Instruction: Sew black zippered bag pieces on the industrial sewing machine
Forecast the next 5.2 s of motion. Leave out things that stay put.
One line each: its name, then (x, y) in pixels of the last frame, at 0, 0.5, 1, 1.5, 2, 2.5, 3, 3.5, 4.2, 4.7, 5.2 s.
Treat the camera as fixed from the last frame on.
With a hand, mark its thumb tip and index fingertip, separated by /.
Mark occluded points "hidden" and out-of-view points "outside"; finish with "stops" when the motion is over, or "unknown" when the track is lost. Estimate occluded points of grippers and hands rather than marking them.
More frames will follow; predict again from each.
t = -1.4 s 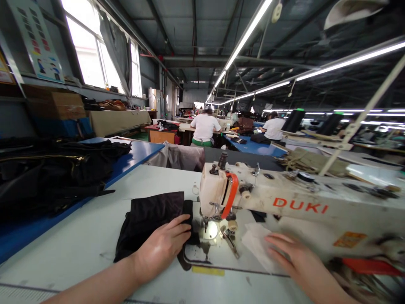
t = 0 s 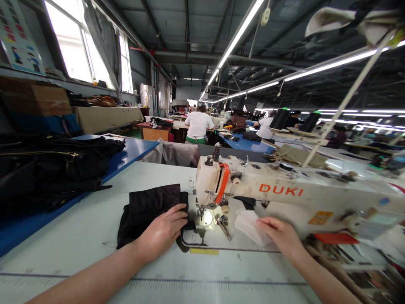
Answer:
black zippered bag piece: (151, 213) (150, 210) (151, 209) (160, 212) (159, 212) (161, 211) (165, 207) (169, 202) stops
thin white fabric patch: (251, 226) (227, 236) (193, 236) (204, 229) (203, 231) (204, 230) (208, 219) (209, 216) stops
left hand: (179, 224)/(189, 225) (180, 224)/(187, 223) (180, 222)/(188, 221) (190, 235)/(194, 233) (191, 236)/(194, 234) (191, 239)/(194, 239) (195, 231)/(196, 230) (197, 225)/(199, 224) (196, 223)/(200, 223) (196, 219)/(200, 219) (197, 218)/(200, 218)
right hand: (259, 221)/(257, 226) (237, 242)/(228, 237) (204, 240)/(194, 236) (207, 241)/(203, 249) (207, 240)/(202, 247) (206, 242)/(198, 246) (208, 233)/(203, 239) (210, 228)/(205, 234) (210, 227)/(206, 233) (211, 223)/(208, 227) (212, 223)/(206, 226)

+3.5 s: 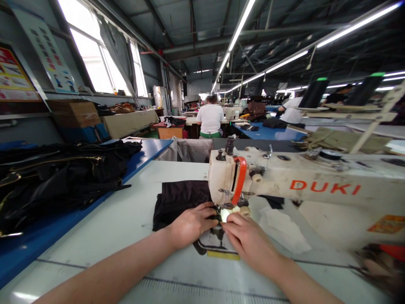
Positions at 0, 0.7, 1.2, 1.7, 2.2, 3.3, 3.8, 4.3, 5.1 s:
black zippered bag piece: (183, 201) (183, 201) (183, 198) (182, 199) (152, 235) outside (44, 277) (143, 220) (148, 218)
thin white fabric patch: (227, 217) (228, 217) (228, 216) (226, 217) (191, 266) outside hidden hidden hidden
left hand: (214, 226)/(217, 225) (213, 224)/(217, 224) (213, 219)/(218, 219) (214, 218)/(218, 219) (192, 259)/(202, 257) outside (57, 246)/(90, 229) (153, 257)/(155, 261) (151, 261)/(158, 253)
right hand: (229, 230)/(224, 236) (228, 229)/(225, 235) (230, 225)/(226, 229) (232, 225)/(225, 228) (202, 260)/(194, 233) unknown

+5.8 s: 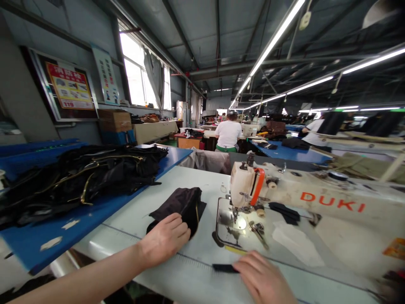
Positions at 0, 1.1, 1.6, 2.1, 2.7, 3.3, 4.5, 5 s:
black zippered bag piece: (179, 209) (215, 195) (216, 196) (222, 194) (225, 201) (232, 207) (235, 212) (235, 211)
small black fabric rectangle: (227, 269) (207, 271) stops
left hand: (186, 234)/(188, 236) (229, 221)/(234, 221) (225, 225)/(234, 225) (225, 218)/(234, 219) (231, 227)/(237, 229) (222, 218)/(221, 218) (227, 216)/(228, 217) (225, 220)/(233, 219)
right hand: (245, 267)/(236, 269) (246, 210)/(240, 216) (245, 211)/(243, 216) (254, 213)/(251, 219) (255, 214)/(252, 221) (266, 222)/(256, 228) (265, 219)/(256, 220) unknown

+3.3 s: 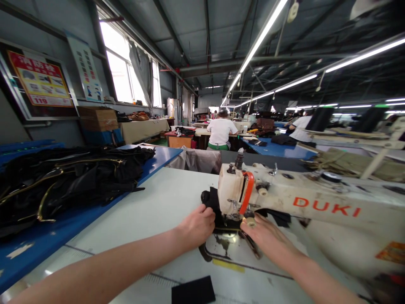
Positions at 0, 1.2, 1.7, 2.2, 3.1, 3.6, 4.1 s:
black zippered bag piece: (221, 213) (225, 218) (225, 218) (227, 217) (226, 219) stops
left hand: (211, 227)/(209, 226) (216, 224)/(217, 225) (214, 228)/(223, 226) (215, 230)/(222, 229) (218, 225)/(216, 225) stops
right hand: (257, 229)/(247, 236) (256, 225)/(248, 227) unknown

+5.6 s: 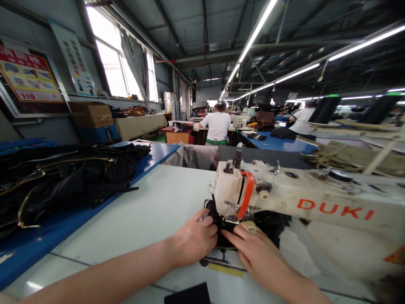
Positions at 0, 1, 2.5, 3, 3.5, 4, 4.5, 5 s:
small black fabric rectangle: (188, 296) (188, 296) (203, 296) (223, 227) (224, 228) (221, 223) stops
left hand: (216, 238)/(212, 241) (213, 239)/(211, 242) outside (216, 242)/(215, 243) (214, 241)/(215, 242) (212, 242)/(215, 242) (214, 245)/(215, 248) (215, 244)/(215, 247)
right hand: (241, 246)/(223, 236) (232, 232)/(226, 239) (233, 233)/(229, 234) (232, 227)/(226, 221) (231, 232)/(227, 230) (232, 237)/(225, 237) (237, 245)/(225, 243) (236, 246)/(223, 239)

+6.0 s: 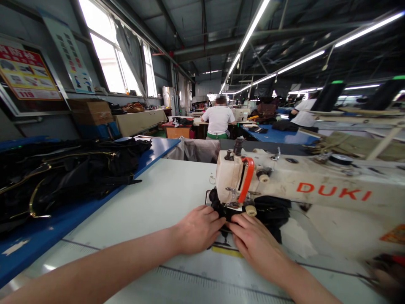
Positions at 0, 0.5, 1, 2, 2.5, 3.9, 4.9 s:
left hand: (220, 233)/(221, 228) (220, 234)/(227, 226) (220, 233)/(228, 224) (220, 231)/(229, 222) (220, 232)/(229, 225) (220, 232)/(228, 224) (216, 216)/(222, 218)
right hand: (236, 233)/(226, 231) (236, 226)/(226, 224) (234, 229)/(228, 223) (234, 227)/(228, 223) (236, 224)/(229, 224) (235, 225)/(228, 225) (233, 223)/(232, 230)

